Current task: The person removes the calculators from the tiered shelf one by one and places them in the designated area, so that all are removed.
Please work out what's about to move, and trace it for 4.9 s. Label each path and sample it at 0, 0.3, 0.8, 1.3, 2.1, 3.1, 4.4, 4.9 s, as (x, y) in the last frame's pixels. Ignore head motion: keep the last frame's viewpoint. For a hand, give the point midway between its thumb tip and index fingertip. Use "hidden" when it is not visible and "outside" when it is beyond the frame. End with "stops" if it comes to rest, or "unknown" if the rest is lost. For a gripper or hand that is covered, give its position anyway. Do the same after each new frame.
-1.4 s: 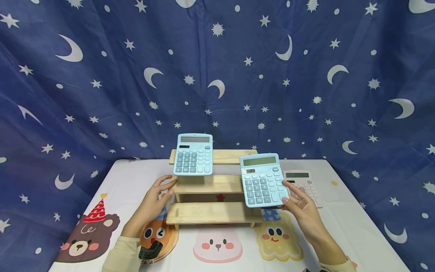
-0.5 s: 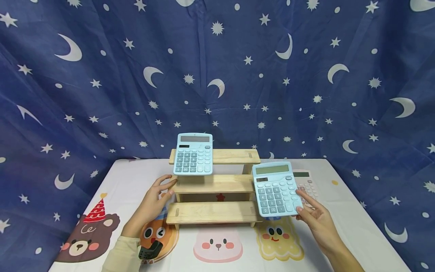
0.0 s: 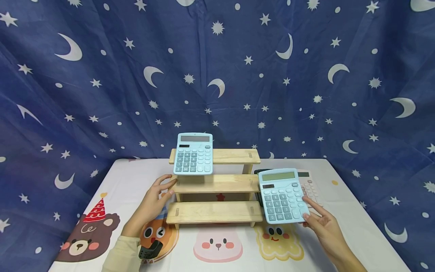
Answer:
light blue calculator: (283, 196) (285, 202) (286, 212) (284, 220) stops
right hand: (302, 207) (305, 212) (304, 219) (302, 227) (302, 233) (302, 233) (298, 235) (303, 233)

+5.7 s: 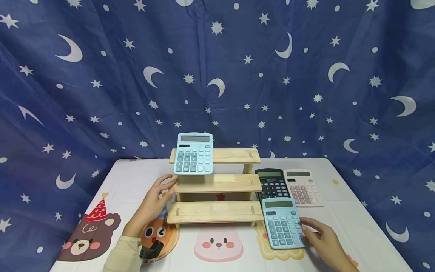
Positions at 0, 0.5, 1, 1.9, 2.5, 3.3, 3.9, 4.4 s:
right hand: (300, 223) (288, 215) (272, 204) (240, 192) (223, 182) (211, 165) (207, 161) (207, 161)

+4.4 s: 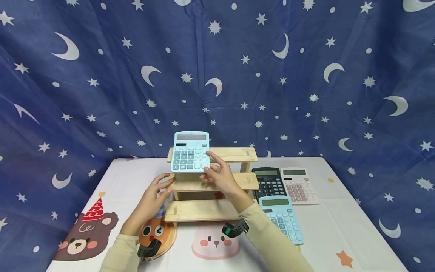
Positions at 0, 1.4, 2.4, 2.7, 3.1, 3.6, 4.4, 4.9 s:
light blue calculator: (190, 152) (205, 153) (219, 162) (225, 164) (233, 167) (242, 173) (266, 179) (281, 183)
right hand: (205, 160) (221, 161) (237, 171) (242, 173) (251, 177) (261, 182) (286, 189) (301, 193)

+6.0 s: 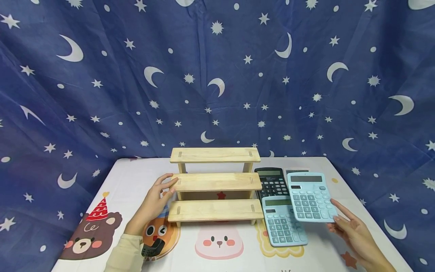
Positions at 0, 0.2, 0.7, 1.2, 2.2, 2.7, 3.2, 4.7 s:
light blue calculator: (311, 197) (315, 200) (321, 209) (320, 215) stops
right hand: (331, 207) (334, 210) (339, 219) (339, 222) (335, 227) (336, 228) (335, 224) (314, 200)

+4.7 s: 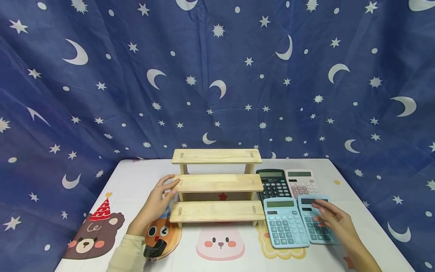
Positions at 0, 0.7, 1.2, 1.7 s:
right hand: (316, 202) (296, 191) (284, 184) (274, 178)

